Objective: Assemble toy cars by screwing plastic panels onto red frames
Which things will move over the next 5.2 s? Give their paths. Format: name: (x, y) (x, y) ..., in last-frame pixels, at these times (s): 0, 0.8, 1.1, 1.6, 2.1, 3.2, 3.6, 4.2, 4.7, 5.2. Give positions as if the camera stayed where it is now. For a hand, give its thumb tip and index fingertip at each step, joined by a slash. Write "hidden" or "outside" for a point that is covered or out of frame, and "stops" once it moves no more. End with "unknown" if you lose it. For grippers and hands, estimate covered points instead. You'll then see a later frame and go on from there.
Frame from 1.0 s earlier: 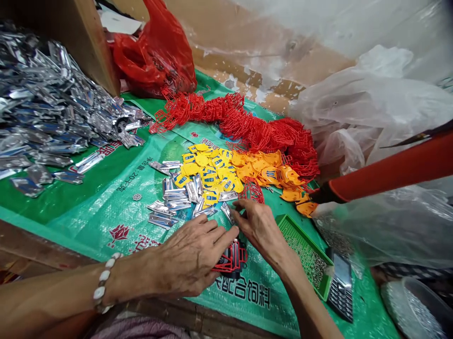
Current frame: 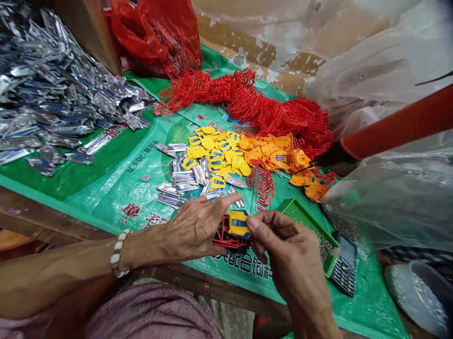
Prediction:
red toy car frame: (228, 233) (223, 231) (222, 232) (216, 232) (214, 231) (228, 237) (231, 234) (262, 241) (259, 240) (257, 241)
yellow plastic car panel: (239, 223) (236, 230) (221, 228) (218, 230) (216, 229) (224, 230) (226, 229) (254, 236) (253, 237) (249, 237)
red electric screwdriver: (396, 127) (396, 127) (396, 127) (396, 127) (396, 127) (396, 127) (396, 127) hidden hidden outside
left hand: (229, 246)/(243, 197) (226, 248)/(232, 196) (224, 249)/(233, 195) (225, 244)/(235, 193) (225, 244)/(236, 193) (222, 254)/(230, 235) (228, 242)/(230, 236) (251, 243)/(260, 244) (248, 240)/(260, 242) (242, 240)/(256, 241)
right hand: (246, 215)/(248, 227) (242, 226)/(241, 236) (228, 221)/(230, 230) (227, 233)/(218, 227) (220, 241)/(214, 228) (220, 240)/(257, 193) (236, 245)/(258, 204) outside (451, 179)/outside (414, 179)/(444, 185)

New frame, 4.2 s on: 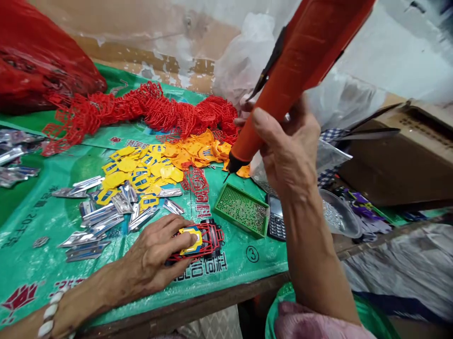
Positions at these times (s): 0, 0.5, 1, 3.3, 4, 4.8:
red electric screwdriver: (294, 66) (335, 105) (326, 111) hidden (313, 159) (314, 139)
right hand: (249, 115)/(271, 88) (267, 140)/(274, 131) (260, 145)/(279, 142) unknown

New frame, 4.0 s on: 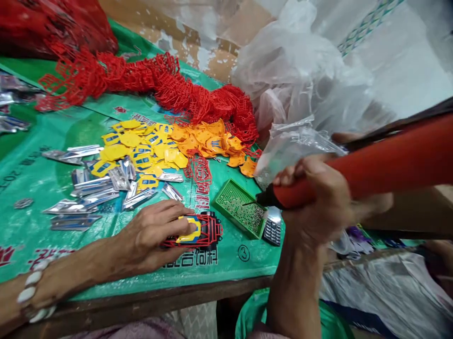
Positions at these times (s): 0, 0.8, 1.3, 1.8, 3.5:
red electric screwdriver: (375, 168) (355, 147) (348, 144) (277, 185) hidden
left hand: (187, 239)/(192, 234) (182, 239)/(195, 234) (184, 239)/(194, 231) (187, 243)/(193, 218) (189, 245)/(193, 218)
right hand: (308, 156)/(317, 161) (282, 157)/(299, 149) (276, 157)/(295, 150) (312, 121)/(288, 163) unknown

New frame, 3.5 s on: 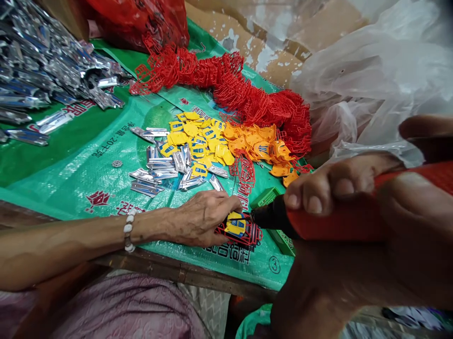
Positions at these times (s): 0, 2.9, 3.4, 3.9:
red electric screwdriver: (382, 205) (353, 192) (362, 199) (362, 199)
left hand: (227, 237)/(237, 214) (234, 240)/(240, 207) stops

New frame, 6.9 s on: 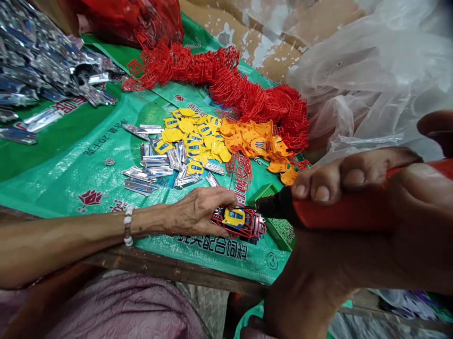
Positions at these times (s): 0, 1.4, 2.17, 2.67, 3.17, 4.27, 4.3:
red toy car frame: (239, 221) (240, 221) (241, 222) (241, 222) (232, 224) (229, 223) (227, 223)
yellow plastic car panel: (234, 217) (235, 217) (236, 218) (236, 218) (223, 221) (216, 219) (216, 219)
red electric screwdriver: (382, 202) (357, 190) (334, 179) (353, 174) outside outside outside
left hand: (237, 239)/(238, 210) (239, 239)/(237, 209) (238, 237)/(235, 214) (237, 238)/(233, 216) (220, 250)/(247, 213) (211, 233)/(244, 202) (211, 234)/(245, 200)

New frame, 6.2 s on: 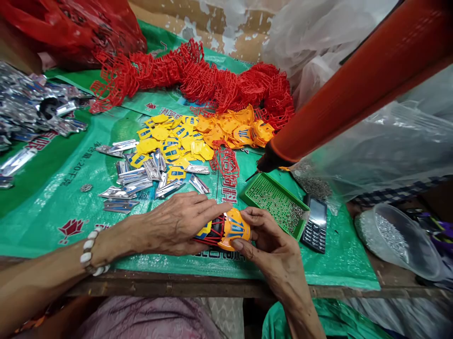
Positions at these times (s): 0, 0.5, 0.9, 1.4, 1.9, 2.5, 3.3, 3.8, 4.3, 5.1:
yellow plastic car panel: (204, 228) (205, 228) (204, 222) (202, 222) (202, 226) (200, 226) (203, 228) (200, 228) (203, 229) (217, 227)
red electric screwdriver: (357, 85) (357, 85) (357, 85) (357, 85) (357, 85) (357, 85) (357, 85) outside hidden hidden
left hand: (208, 240)/(231, 211) (205, 238)/(235, 208) (206, 234)/(233, 227) (205, 233)/(231, 227) (222, 245)/(227, 208) (224, 245)/(223, 207) (229, 247)/(227, 208) (220, 242)/(226, 211) (223, 241)/(229, 213) (239, 236)/(240, 211)
right hand: (233, 242)/(240, 220) (227, 245)/(234, 221) (234, 237)/(237, 216) (244, 234)/(237, 236) (240, 229)/(239, 237) (247, 225)/(239, 238) (250, 222)/(237, 240) (320, 43)/outside unknown

